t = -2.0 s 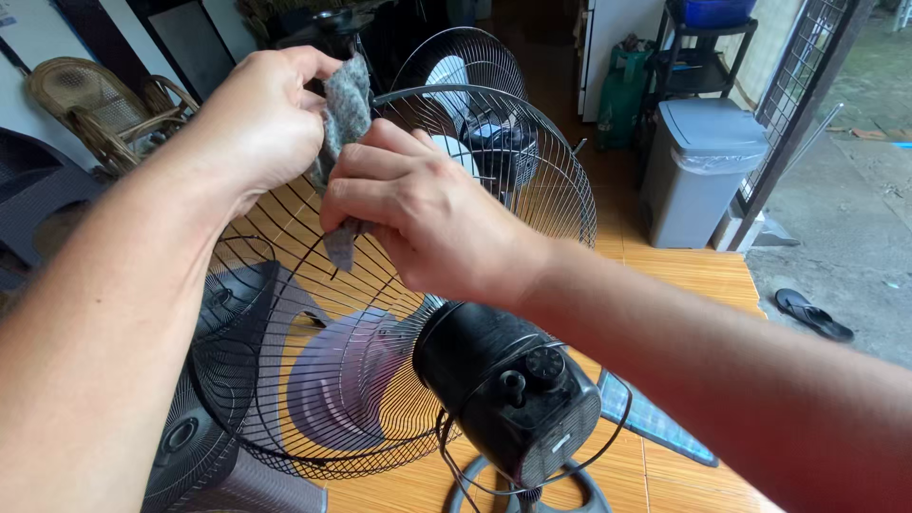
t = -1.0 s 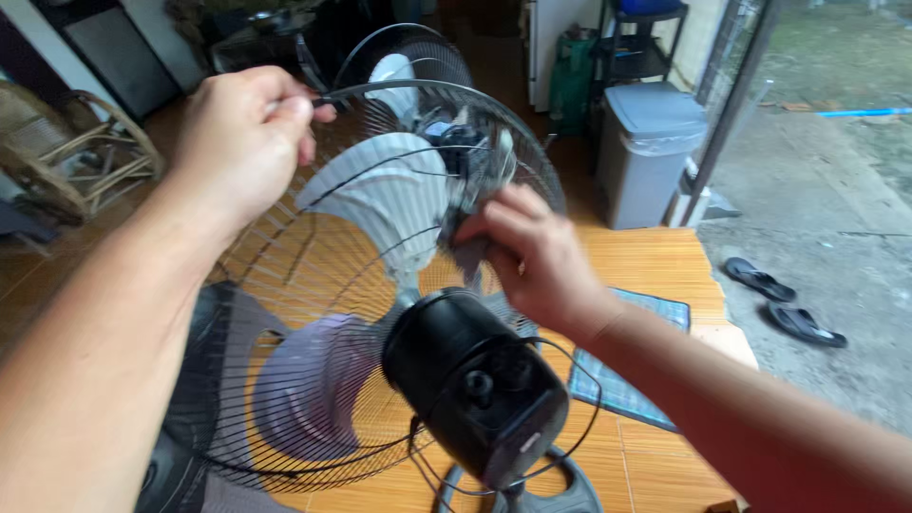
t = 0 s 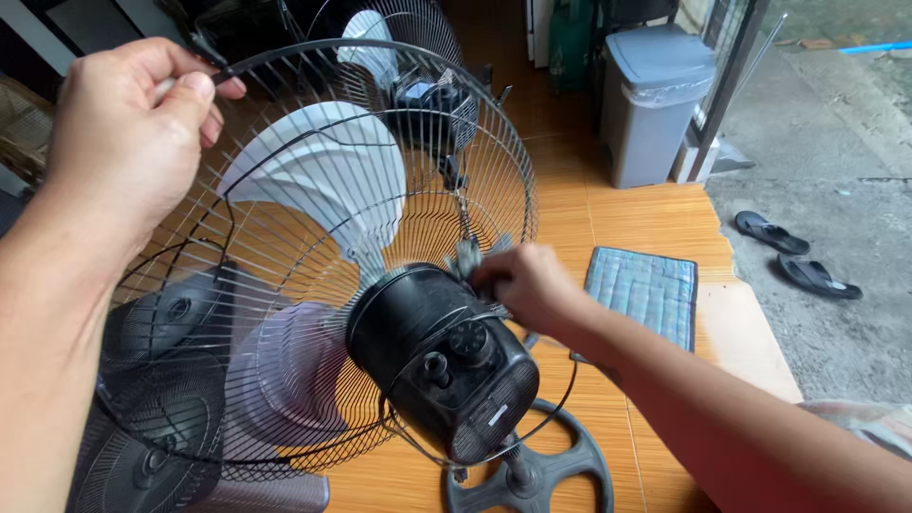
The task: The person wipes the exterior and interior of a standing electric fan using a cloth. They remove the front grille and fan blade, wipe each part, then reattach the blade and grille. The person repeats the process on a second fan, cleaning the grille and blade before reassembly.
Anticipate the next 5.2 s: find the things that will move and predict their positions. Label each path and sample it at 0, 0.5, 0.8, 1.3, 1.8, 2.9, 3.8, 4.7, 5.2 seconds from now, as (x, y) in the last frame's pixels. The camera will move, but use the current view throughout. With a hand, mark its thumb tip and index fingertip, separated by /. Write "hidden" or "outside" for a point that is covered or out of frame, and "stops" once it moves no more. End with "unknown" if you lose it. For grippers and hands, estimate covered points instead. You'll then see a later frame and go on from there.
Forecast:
gray cleaning cloth: (477, 264) (494, 265) (468, 260) (529, 285) (530, 185) (559, 161) hidden (524, 250) (544, 252)
large black standing fan with four-spoke base: (388, 299) (399, 291) (388, 292) (399, 293) (388, 294) (397, 307) (409, 297) (404, 288) (409, 294)
left hand: (209, 71)/(236, 89) (213, 72)/(244, 88) (199, 72)/(226, 84) (202, 77)/(236, 94) (201, 84)/(230, 97) (197, 87)/(226, 99) (208, 73)/(242, 94) (221, 64)/(250, 83) (230, 66)/(262, 85)
right hand: (497, 294)/(475, 287) (498, 262)/(479, 253) (483, 267)/(471, 251) (529, 251)/(527, 260) (529, 282)/(523, 201) (572, 188)/(557, 166) (508, 334)/(496, 335) (524, 302)/(512, 268) (546, 240)/(545, 236)

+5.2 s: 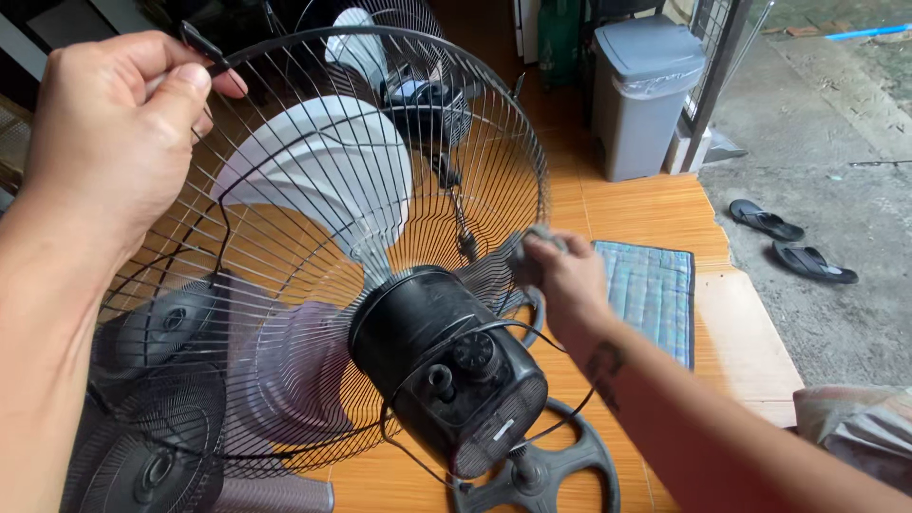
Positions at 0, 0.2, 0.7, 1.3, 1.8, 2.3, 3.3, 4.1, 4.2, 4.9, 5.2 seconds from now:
gray cleaning cloth: (530, 254) (477, 282) (486, 262) (486, 206) (491, 173) (460, 199) (401, 242) (313, 239) (300, 235) (158, 247) (51, 399)
large black standing fan with four-spoke base: (390, 299) (386, 293) (379, 294) (385, 302) (384, 300) (380, 304) (365, 320) (301, 312) (287, 313) (210, 335) (225, 354)
left hand: (199, 69)/(233, 89) (193, 66)/(226, 85) (187, 66)/(223, 86) (199, 71)/(235, 89) (195, 68)/(231, 89) (201, 65)/(234, 85) (200, 50)/(231, 73) (173, 73)/(211, 71) (167, 77)/(211, 77) (81, 68)/(136, 96) (85, 78)/(132, 99)
right hand: (533, 242)/(532, 237) (485, 286)/(484, 282) (493, 238)/(495, 234) (498, 179)/(505, 177) (493, 153)/(501, 151) (461, 180)/(470, 178) (379, 224)/(390, 211) (302, 220)/(316, 203) (291, 218)/(307, 204) (161, 287)/(140, 272) (18, 460)/(11, 428)

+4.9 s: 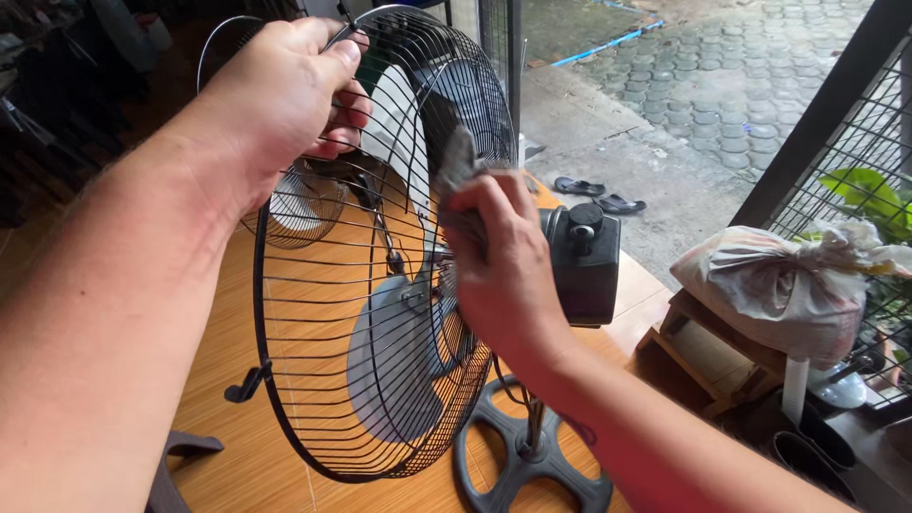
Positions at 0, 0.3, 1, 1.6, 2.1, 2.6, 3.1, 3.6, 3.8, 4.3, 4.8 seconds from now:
gray cleaning cloth: (459, 178) (450, 322) (351, 284) (462, 498) (468, 433) (489, 444) (496, 468) (489, 378) (487, 366) (537, 476) outside
large black standing fan with four-spoke base: (477, 264) (478, 273) (464, 259) (467, 307) (475, 302) (483, 303) (466, 308) (451, 294) (453, 291) (465, 308) (607, 290)
left hand: (355, 43)/(379, 69) (355, 52)/(375, 72) (255, 115)/(316, 155) outside/(347, 475) (330, 506)/outside (322, 512)/outside (314, 510)/outside (308, 497)/(335, 503) (305, 498)/(335, 508) outside outside
right hand: (445, 225)/(449, 205) (425, 407)/(429, 364) (387, 319)/(395, 264) outside/(472, 477) (461, 471)/(470, 423) (485, 465)/(484, 439) (505, 474)/(505, 453) (502, 363)/(494, 346) (491, 377)/(493, 358) (502, 374)/(497, 359) outside

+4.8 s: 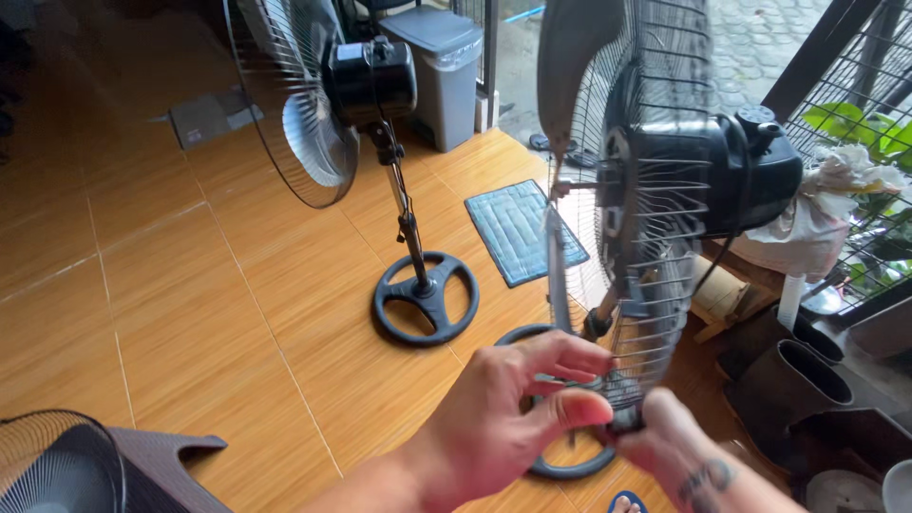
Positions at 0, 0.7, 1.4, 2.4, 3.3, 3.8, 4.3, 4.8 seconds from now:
gray cleaning cloth: (627, 418) (442, 330) (394, 162) (328, 22) (358, 52) (347, 83) (299, 74) (243, 17)
large black standing fan with four-spoke base: (634, 182) (682, 215) stops
small black standing fan with three-spoke base: (342, 83) (342, 83) (342, 83) (318, 32) (344, 44) (313, 50) (307, 53) (319, 41)
left hand: (587, 396)/(596, 373) (438, 325)/(433, 324) (363, 156)/(379, 124) (222, 3)/(239, 18) outside outside outside outside
right hand: (621, 392)/(601, 377) (504, 361)/(493, 362) (420, 183)/(416, 177) outside/(335, 2) (351, 28)/(358, 45) (360, 60)/(363, 65) (301, 59)/(307, 60) (246, 7)/outside

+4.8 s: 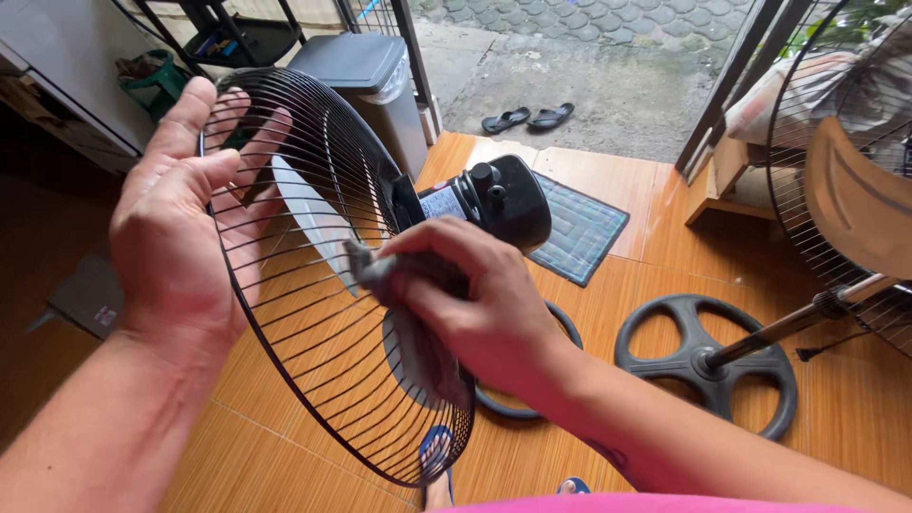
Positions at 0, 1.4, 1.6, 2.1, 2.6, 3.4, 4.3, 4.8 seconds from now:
gray cleaning cloth: (413, 302) (404, 108) (619, 248) outside outside outside outside hidden
small black standing fan with three-spoke base: (420, 221) (442, 230) (471, 218) (670, 278) stops
left hand: (222, 164)/(210, 78) (246, 154)/(234, 71) (315, 135)/(294, 43) unknown
right hand: (408, 282)/(397, 259) (456, 108)/(430, 75) (679, 231)/(636, 197) outside outside outside outside unknown

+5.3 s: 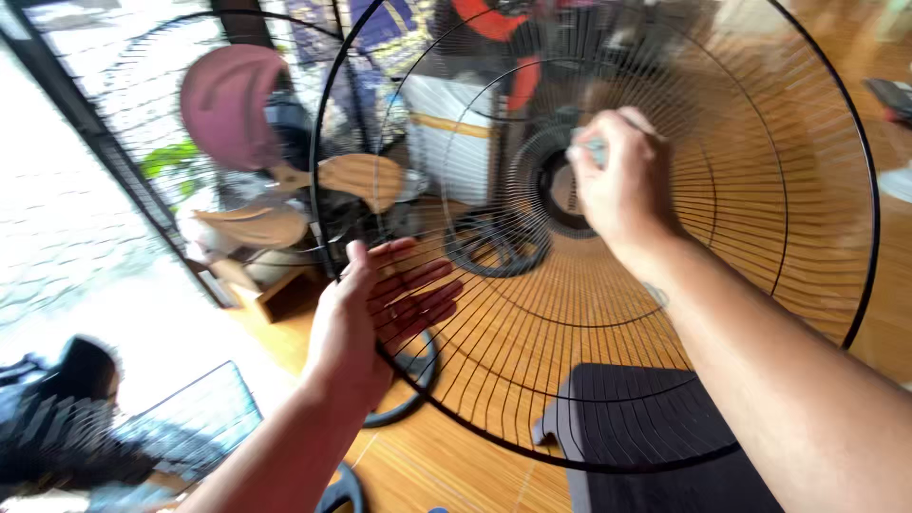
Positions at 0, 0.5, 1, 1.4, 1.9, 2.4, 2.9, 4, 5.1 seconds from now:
gray cleaning cloth: (594, 150) (550, 152) (536, 76) outside (503, 8) (477, 46) (456, 124) (439, 219) (440, 177)
round black wire front grille: (573, 190) (535, 212) (501, 94) (495, 1) (490, 16) (423, 28) (489, 66) (592, 159) (525, 168)
left hand: (352, 238)/(413, 245) (302, 217)/(364, 229) (268, 116)/(338, 133) (294, 72)/(352, 82) (302, 57)/(359, 78) (218, 67)/(288, 89) (293, 122)/(353, 129) (407, 205)/(460, 220) (330, 206)/(379, 200)
right hand: (574, 147)/(582, 144) (533, 124)/(542, 123) (553, 62)/(555, 47) outside outside (470, 48)/(464, 48) (443, 133)/(444, 123) (450, 243)/(447, 222) (456, 170)/(438, 173)

